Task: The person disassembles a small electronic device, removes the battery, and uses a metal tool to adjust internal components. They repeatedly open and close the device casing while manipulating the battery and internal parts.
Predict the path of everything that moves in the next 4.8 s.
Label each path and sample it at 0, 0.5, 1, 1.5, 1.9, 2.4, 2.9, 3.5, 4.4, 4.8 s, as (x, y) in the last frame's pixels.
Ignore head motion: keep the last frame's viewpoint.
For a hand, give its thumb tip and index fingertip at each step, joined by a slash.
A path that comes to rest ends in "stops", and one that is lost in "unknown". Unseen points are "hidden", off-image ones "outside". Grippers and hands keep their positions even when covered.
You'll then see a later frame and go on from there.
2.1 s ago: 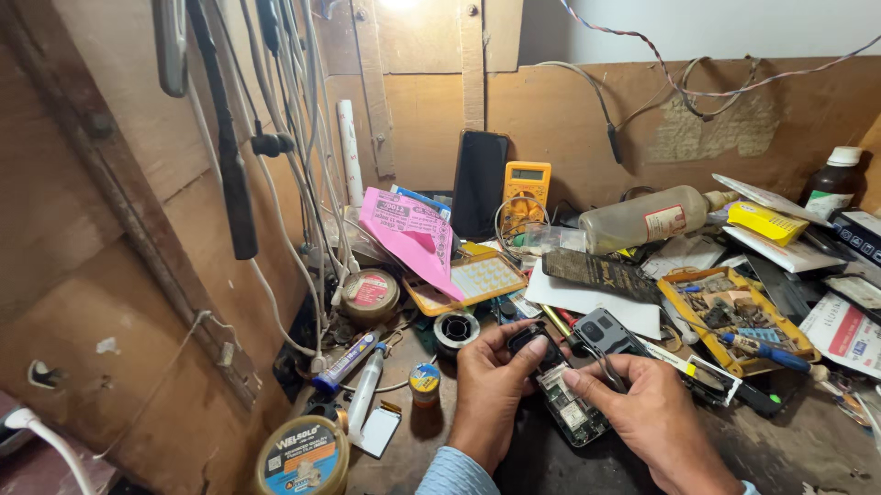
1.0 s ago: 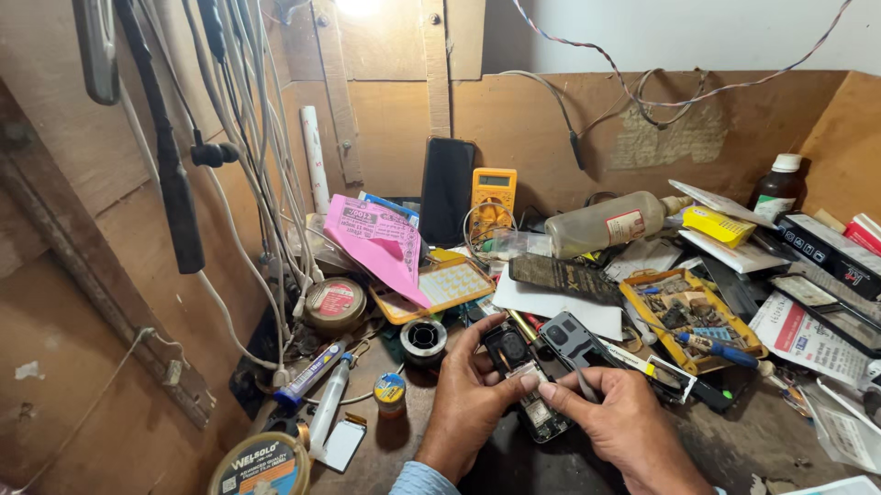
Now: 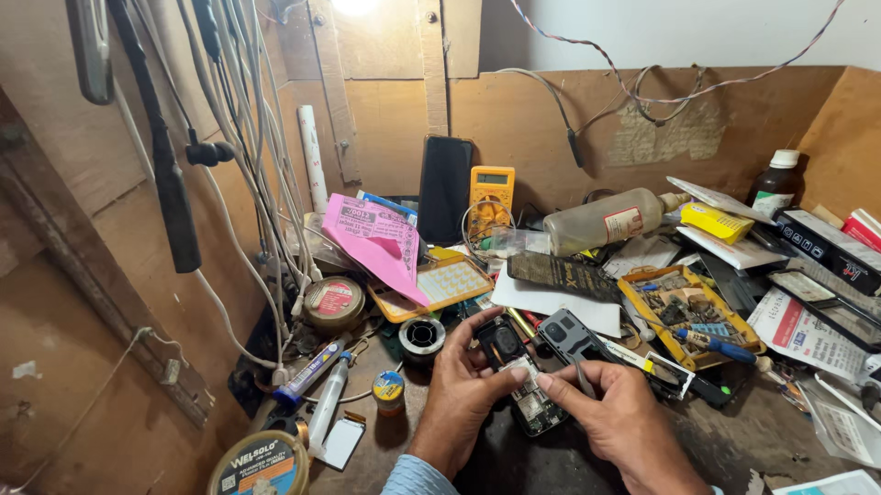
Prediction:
metal tweezers: (584, 380) (573, 375) (548, 366) (537, 360) (535, 359) (534, 360) (530, 361) (538, 355) (531, 356) (530, 356)
right hand: (543, 379)/(540, 390) (529, 377)/(528, 390) (548, 371)/(545, 360) (539, 368)/(551, 372) (541, 369)/(556, 377) (538, 364)/(555, 369) (535, 376)/(549, 373) (539, 362)/(543, 369) (536, 360)/(555, 363) (535, 369)/(549, 366)

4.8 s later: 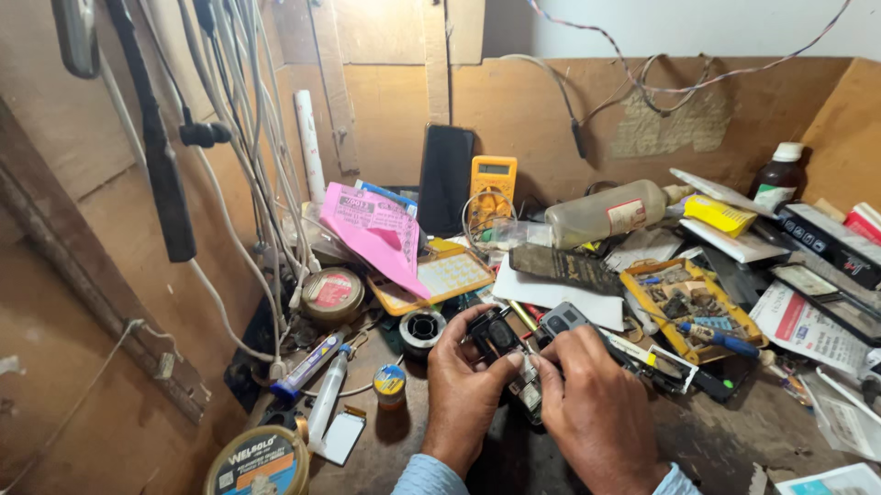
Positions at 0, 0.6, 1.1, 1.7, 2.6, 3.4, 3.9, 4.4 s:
left hand: (518, 356)/(495, 309) (517, 356)/(492, 312) (524, 355)/(504, 321) (531, 347)/(488, 305) (353, 413)/(350, 405) (99, 362)/(86, 344) outside outside
right hand: (536, 362)/(551, 359) (535, 359)/(550, 359) (538, 359)/(559, 363) (551, 358)/(572, 362) (552, 359)/(566, 357) stops

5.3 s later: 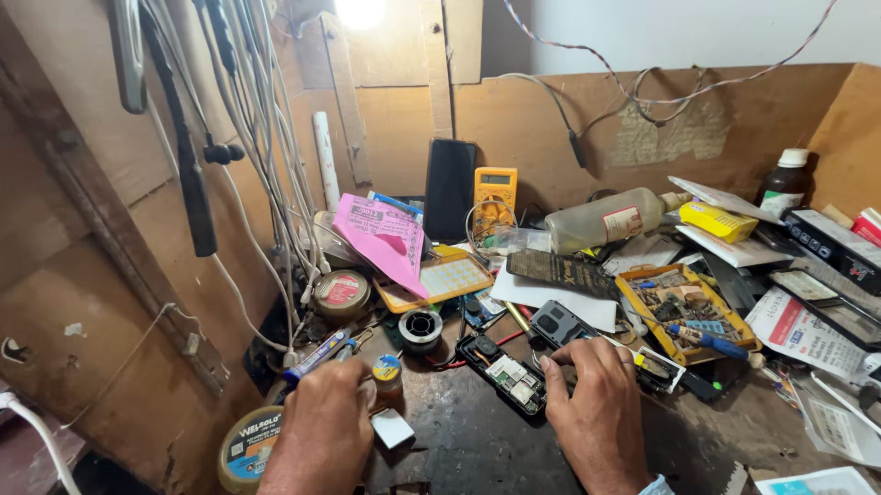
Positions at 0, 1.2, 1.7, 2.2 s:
opened black mobile phone with exposed circuit board: (504, 375) (524, 371) (508, 374) (514, 373)
left hand: (371, 379)/(372, 367) (514, 365)/(509, 361) (500, 363)/(499, 347) (510, 364)/(504, 337)
right hand: (546, 364)/(560, 366) (517, 399)/(546, 326) (530, 372)/(534, 367) (531, 376)/(537, 374)

